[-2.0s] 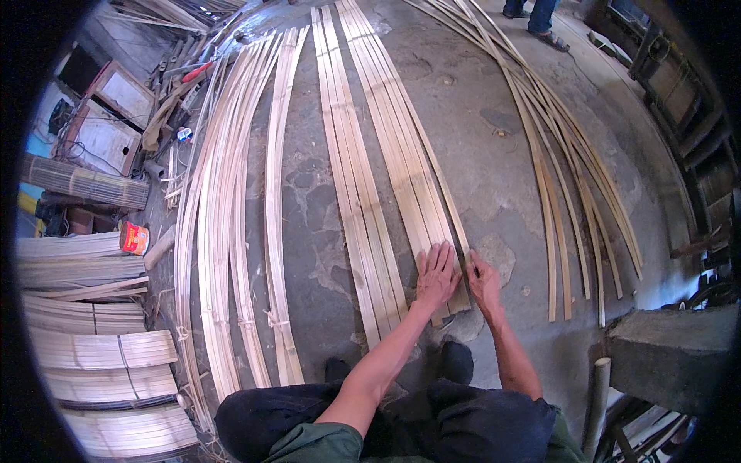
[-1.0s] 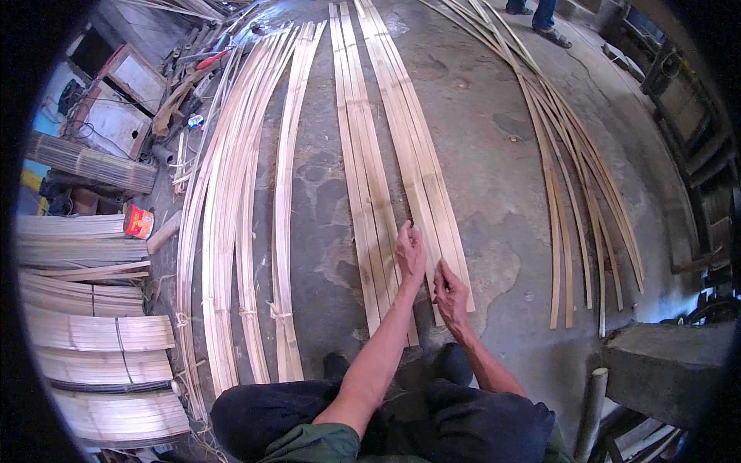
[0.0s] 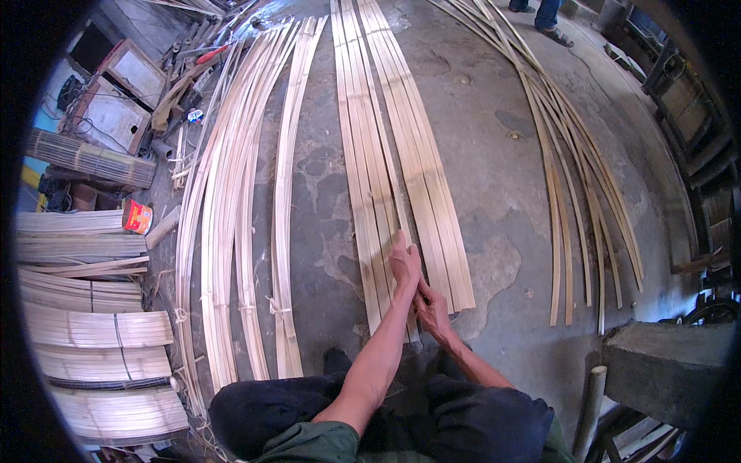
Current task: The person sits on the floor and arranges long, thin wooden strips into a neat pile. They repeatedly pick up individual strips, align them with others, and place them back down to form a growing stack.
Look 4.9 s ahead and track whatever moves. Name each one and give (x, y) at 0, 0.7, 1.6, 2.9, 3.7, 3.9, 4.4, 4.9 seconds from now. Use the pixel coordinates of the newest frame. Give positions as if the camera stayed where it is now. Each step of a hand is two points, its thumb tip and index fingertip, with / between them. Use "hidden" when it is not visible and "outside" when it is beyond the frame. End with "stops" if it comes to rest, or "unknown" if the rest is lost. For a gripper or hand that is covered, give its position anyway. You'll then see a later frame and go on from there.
long pale bamboo strip: (387, 156) (394, 160) (382, 164) (353, 189) (357, 188) stops
long flat bamboo strip: (348, 164) (348, 164) (353, 173) (358, 178) stops
left hand: (414, 245)/(400, 232) (373, 244)/(356, 237) (380, 244)/(369, 245) (370, 243)/(360, 239) (372, 243)/(361, 237) (373, 242)/(360, 229) (373, 240)/(358, 225) (371, 239)/(355, 224)
right hand: (416, 292)/(419, 275) (423, 308)/(428, 290) (404, 304)/(407, 281) (392, 310)/(397, 283) (390, 315)/(390, 290) (391, 317)/(390, 292) (391, 318)/(389, 291) (383, 318)/(385, 299)

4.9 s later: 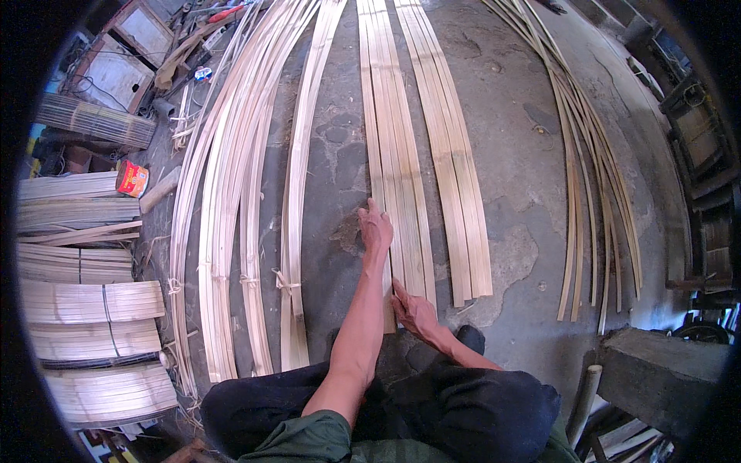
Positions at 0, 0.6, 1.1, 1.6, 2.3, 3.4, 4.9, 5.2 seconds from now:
long pale bamboo strip: (374, 156) (396, 147) (420, 145) (426, 147) (481, 124) (459, 134) (371, 140) (371, 144)
left hand: (384, 215)/(368, 199) (412, 204)/(402, 205) (422, 228)/(415, 207) (423, 229)/(416, 208) (481, 268)/(482, 241) (462, 247)/(460, 229) (388, 213)/(370, 201) (386, 225)/(369, 212)
right hand: (394, 300)/(396, 279) (414, 290)/(424, 265) (437, 274)/(444, 254) (440, 260)/(448, 241) (498, 240)/(504, 222) (472, 260)/(482, 242) (416, 278)/(419, 261) (415, 283)/(413, 271)

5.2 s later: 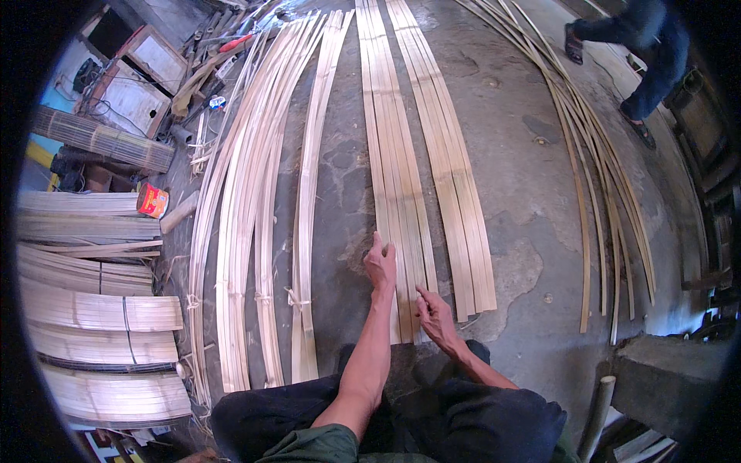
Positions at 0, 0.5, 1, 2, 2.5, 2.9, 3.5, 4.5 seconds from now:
long pale bamboo strip: (374, 168) (375, 180) (376, 188) (371, 160) (402, 150) (457, 138) (475, 150) (474, 150)
left hand: (391, 245)/(375, 233) (392, 246)/(375, 233) (390, 246)/(374, 234) (388, 245)/(370, 233) (425, 238)/(411, 235) (468, 236)/(456, 222) (488, 287)/(486, 259) (486, 278)/(485, 256)
right hand: (419, 300)/(418, 288) (423, 300)/(420, 290) (424, 301)/(422, 291) (428, 298)/(425, 289) (430, 299)/(432, 284) (481, 273)/(494, 256) (496, 267)/(505, 252) (502, 269)/(508, 256)

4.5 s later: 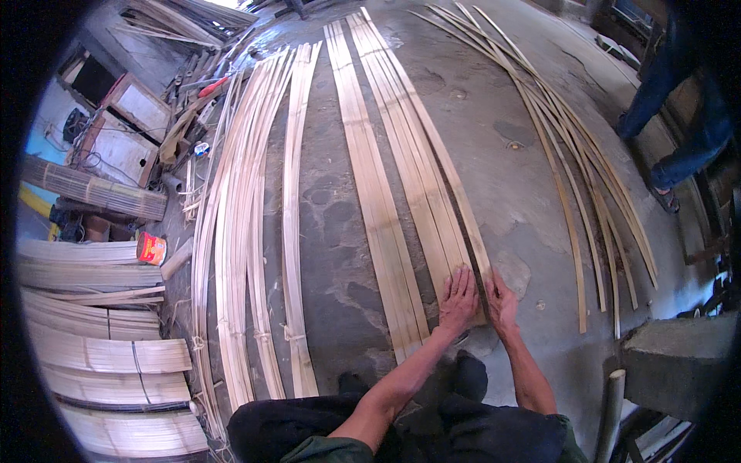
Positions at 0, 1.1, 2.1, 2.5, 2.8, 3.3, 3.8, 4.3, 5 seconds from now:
long pale bamboo strip: (447, 168) (391, 183) (354, 193) (352, 198) (352, 200) (357, 214) (360, 199) (387, 190) (397, 187)
left hand: (476, 294)/(471, 272) (422, 260)/(413, 250) (380, 267)/(371, 261) (381, 277)/(363, 269) (380, 278)/(362, 270) (381, 279)/(363, 269) (383, 268)/(372, 268) (420, 258)/(406, 259) (429, 263)/(413, 253)
right hand: (489, 282)/(495, 268) (428, 308)/(435, 292) (422, 321)/(420, 309) (419, 324)/(416, 314) (418, 325)/(414, 314) (415, 330)/(410, 315) (413, 327)/(411, 312) (426, 319)/(434, 296) (432, 309)/(441, 290)

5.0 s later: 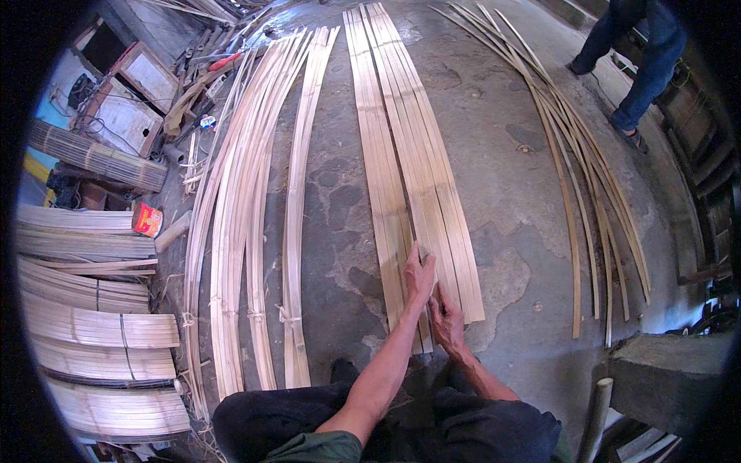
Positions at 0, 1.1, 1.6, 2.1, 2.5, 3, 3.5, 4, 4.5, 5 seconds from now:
long pale bamboo strip: (408, 176) (407, 175) (406, 173) (406, 176) (404, 175) (390, 180) (389, 178) (385, 183) stops
long flat bamboo strip: (370, 183) (370, 183) (370, 183) (370, 183) (370, 183) (362, 186) (362, 185) (366, 188) (363, 186) (352, 184)
long flat bamboo strip: (380, 182) (380, 182) (380, 182) (380, 182) (380, 182) (378, 184) (378, 183) (376, 186) (373, 184) (364, 183)
left hand: (432, 255)/(416, 243) (434, 260)/(418, 248) (431, 262)/(420, 250) (428, 262)/(417, 250) (393, 258)/(381, 251) (392, 262)/(376, 255) (394, 260)/(379, 257) (393, 254)/(389, 252) (388, 236)/(391, 236) (376, 230)/(376, 227)
right hand: (432, 301)/(442, 283) (432, 299)/(440, 278) (431, 300)/(437, 281) (431, 300)/(436, 284) (425, 307)/(436, 288) (404, 307)/(416, 287) (404, 314)/(417, 293) (404, 315)/(415, 293) stops

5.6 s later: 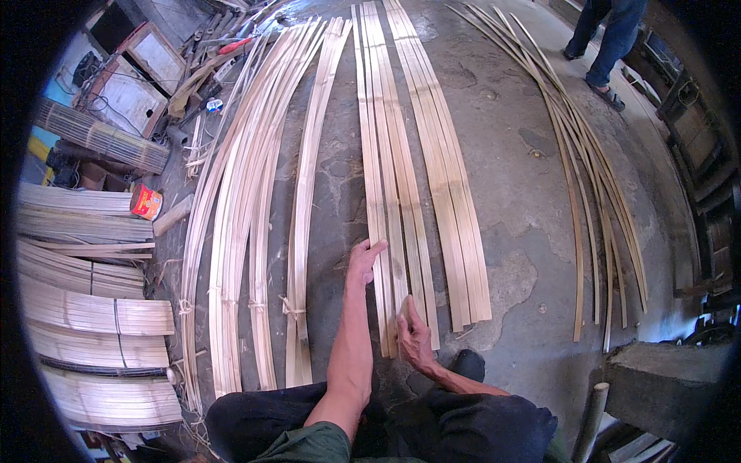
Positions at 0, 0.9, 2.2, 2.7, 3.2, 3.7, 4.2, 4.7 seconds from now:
long pale bamboo strip: (389, 176) (389, 191) (385, 179) (393, 176) stops
long flat bamboo strip: (368, 176) (372, 191) (369, 180) (370, 184) (375, 176) stops
left hand: (386, 241)/(386, 240) (387, 246)/(384, 249) (382, 244)/(366, 227) (381, 244)/(366, 231) (387, 245)/(370, 230) (418, 251)/(407, 230) (428, 255)/(417, 231) (427, 255)/(416, 231)
right hand: (401, 316)/(413, 295) (406, 320)/(414, 294) (406, 321)/(409, 294) (407, 321)/(413, 292) (406, 322)/(410, 293) (438, 305)/(449, 283) (449, 299)/(459, 278) (447, 301)/(456, 285)

